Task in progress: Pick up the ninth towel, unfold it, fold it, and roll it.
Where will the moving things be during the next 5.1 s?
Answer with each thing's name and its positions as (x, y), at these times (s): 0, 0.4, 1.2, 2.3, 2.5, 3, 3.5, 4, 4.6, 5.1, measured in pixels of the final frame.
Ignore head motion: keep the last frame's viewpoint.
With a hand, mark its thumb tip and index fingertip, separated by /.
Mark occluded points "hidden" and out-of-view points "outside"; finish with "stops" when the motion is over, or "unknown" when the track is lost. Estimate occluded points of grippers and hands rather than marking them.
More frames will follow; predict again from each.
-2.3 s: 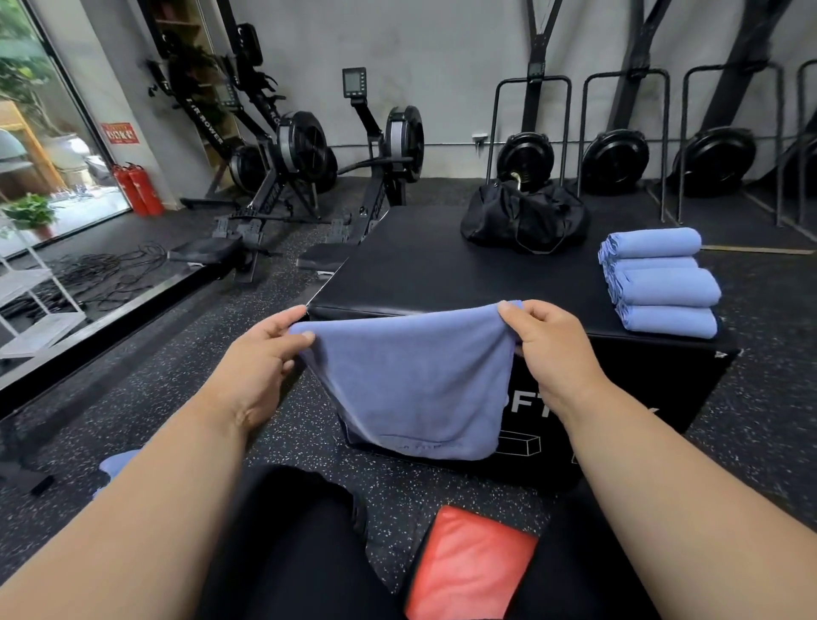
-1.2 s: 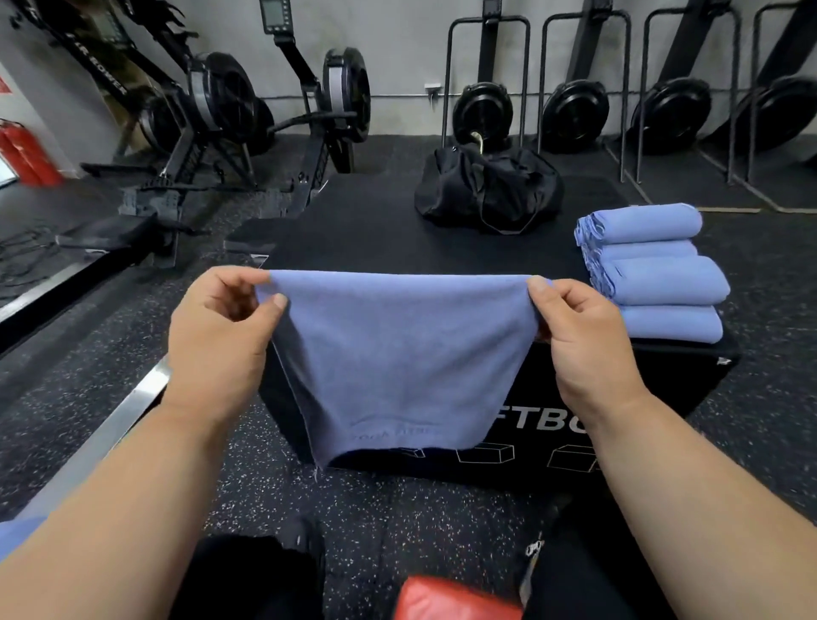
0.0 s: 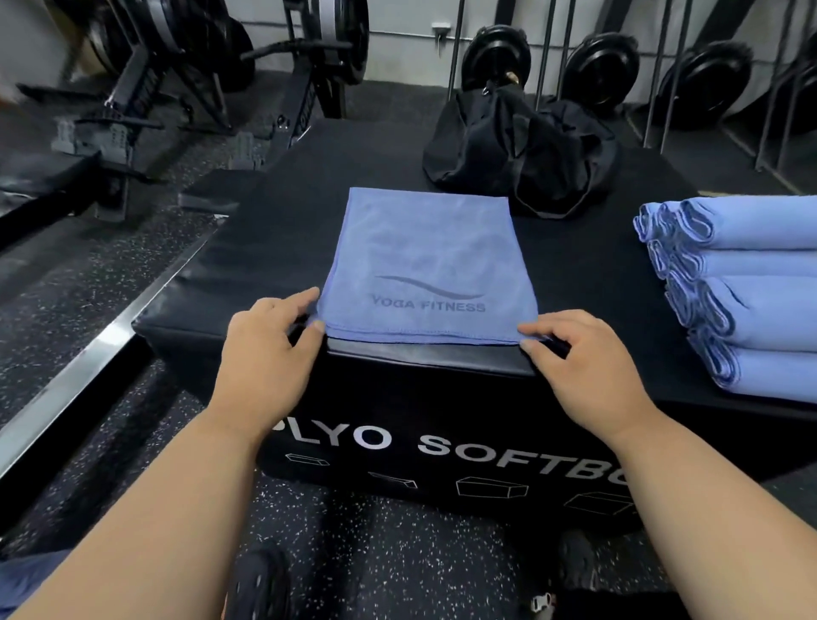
left hand: (318, 324)/(318, 289) (314, 318)/(322, 320) (318, 336)/(322, 335) (327, 348)/(331, 323) (324, 350)/(330, 324) (318, 305)/(327, 317) (343, 315)/(331, 295) (326, 315)/(325, 300) (331, 329)/(321, 316) (327, 313)/(335, 304)
right hand: (526, 344)/(518, 331) (516, 338)/(511, 333) (532, 339)/(532, 341) (533, 337)/(520, 321) (532, 329)/(519, 319) (553, 288)/(539, 285) (557, 297)/(577, 282) (552, 306)/(543, 288) (556, 307)/(551, 305) (562, 296)/(547, 288)

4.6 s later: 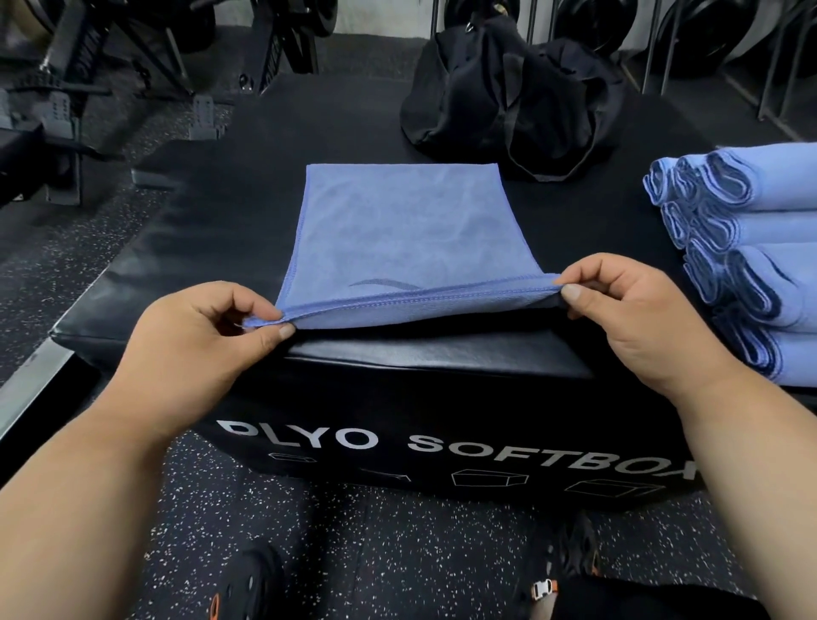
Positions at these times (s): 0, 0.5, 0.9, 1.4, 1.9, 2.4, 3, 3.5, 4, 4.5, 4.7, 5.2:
blue yoga fitness towel: (408, 245) (409, 247) (438, 284) hidden hidden hidden hidden hidden hidden hidden hidden hidden
left hand: (291, 331)/(277, 317) (283, 313)/(292, 302) (179, 247)/(201, 272) unknown
right hand: (562, 291)/(556, 289) (570, 278)/(552, 270) (697, 231)/(675, 225) unknown

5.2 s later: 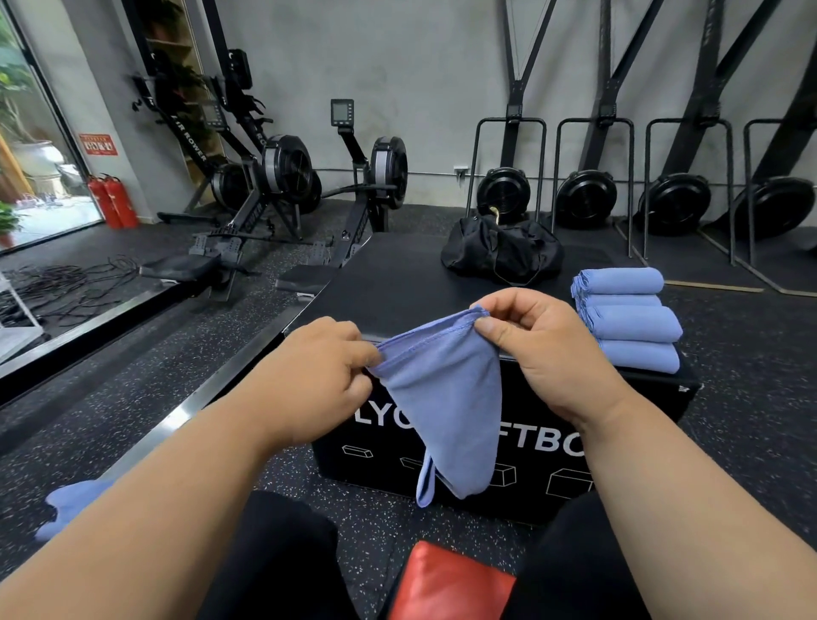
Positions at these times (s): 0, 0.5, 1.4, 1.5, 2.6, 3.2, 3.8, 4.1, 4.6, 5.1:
blue yoga fitness towel: (447, 399) (408, 416) (391, 399) (394, 402) (400, 421) (400, 420) (406, 428) (426, 420) (447, 432) (412, 422)
left hand: (362, 372)/(377, 377) (396, 346)/(359, 357) (386, 344)/(371, 339) (390, 341)/(374, 338) (390, 348)/(389, 346) (367, 345)/(361, 348) (373, 349)/(372, 331) (371, 364)/(397, 349) (382, 399)/(368, 397) (363, 359)/(347, 353)
right hand: (478, 323)/(472, 316) (475, 332)/(470, 331) (445, 380)/(461, 349) (438, 390)/(454, 352) (427, 384)/(441, 390) (446, 374)/(459, 367) (457, 365)/(457, 358) (464, 360)/(459, 356) (470, 361)/(463, 359) (459, 356)/(462, 330)

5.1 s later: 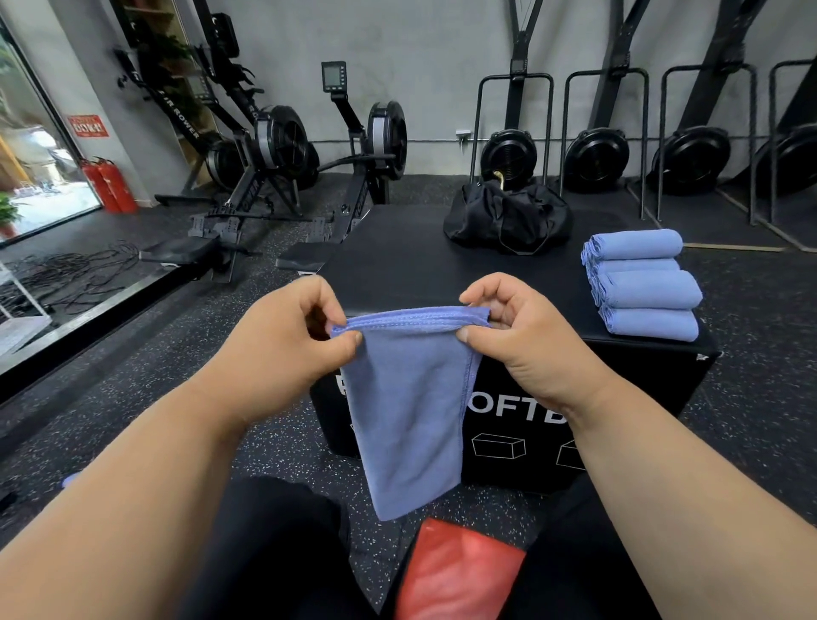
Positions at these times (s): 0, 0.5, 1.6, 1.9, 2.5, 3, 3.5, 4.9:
blue yoga fitness towel: (411, 407) (432, 422) (414, 346) (434, 356) (458, 279) (434, 295) (434, 303) (442, 290)
left hand: (356, 341)/(337, 335) (412, 366)/(415, 346) (363, 276)/(366, 284) (356, 287)/(362, 293) (374, 272)/(380, 275) (428, 294)/(423, 289) (393, 287)/(383, 303) (431, 304)/(405, 283)
right hand: (460, 333)/(463, 306) (439, 344)/(439, 314) (469, 378)/(467, 373) (495, 368)/(484, 346) (499, 247)/(481, 229) (434, 302)/(439, 285) (475, 284)/(483, 271) (453, 274)/(460, 258)

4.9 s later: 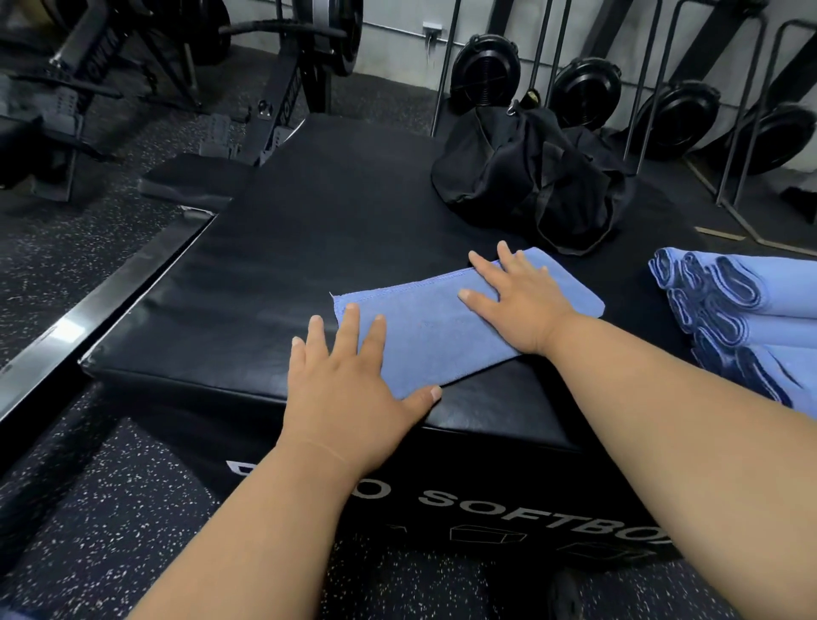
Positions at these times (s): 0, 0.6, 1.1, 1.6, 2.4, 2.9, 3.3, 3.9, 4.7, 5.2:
blue yoga fitness towel: (447, 326) (457, 320) (452, 327) (453, 326) (459, 326) (461, 323) (462, 324) (522, 359) (531, 368) (529, 364)
left hand: (438, 380)/(378, 311) (388, 387)/(380, 378) (374, 376)/(377, 354) (337, 328)/(334, 308) (342, 300)/(341, 314) (321, 317)/(356, 304) (327, 335)/(351, 304) (438, 436)/(450, 429) (474, 379)/(456, 401) (473, 361)/(454, 380)
right hand: (466, 291)/(474, 254) (411, 430)/(410, 348) (375, 437)/(378, 361) (370, 426)/(379, 353) (382, 431)/(388, 355) (368, 432)/(368, 372) (382, 400)/(377, 377) (573, 441)/(559, 455) (583, 413)/(578, 407) (582, 399)/(581, 391)

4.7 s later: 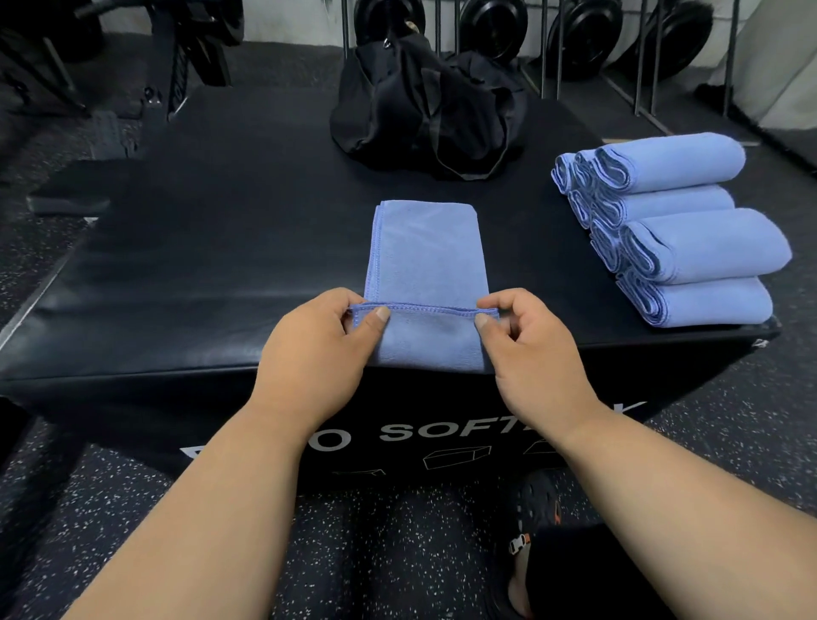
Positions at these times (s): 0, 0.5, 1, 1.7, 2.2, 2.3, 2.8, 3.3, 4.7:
left hand: (377, 305)/(366, 330) (377, 291)/(365, 314) (442, 342)/(437, 310) (387, 359)/(412, 311) (388, 371)/(406, 313) (386, 366)/(405, 318) (399, 349)/(411, 323) (392, 303)/(400, 319) (382, 305)/(367, 289)
right hand: (483, 313)/(477, 309) (483, 302)/(481, 296) (480, 310)/(478, 298) (482, 312)/(477, 308) (488, 323)/(470, 314) (488, 324)/(473, 315) (469, 355)/(464, 317) (484, 309)/(474, 304) (480, 304)/(480, 280)

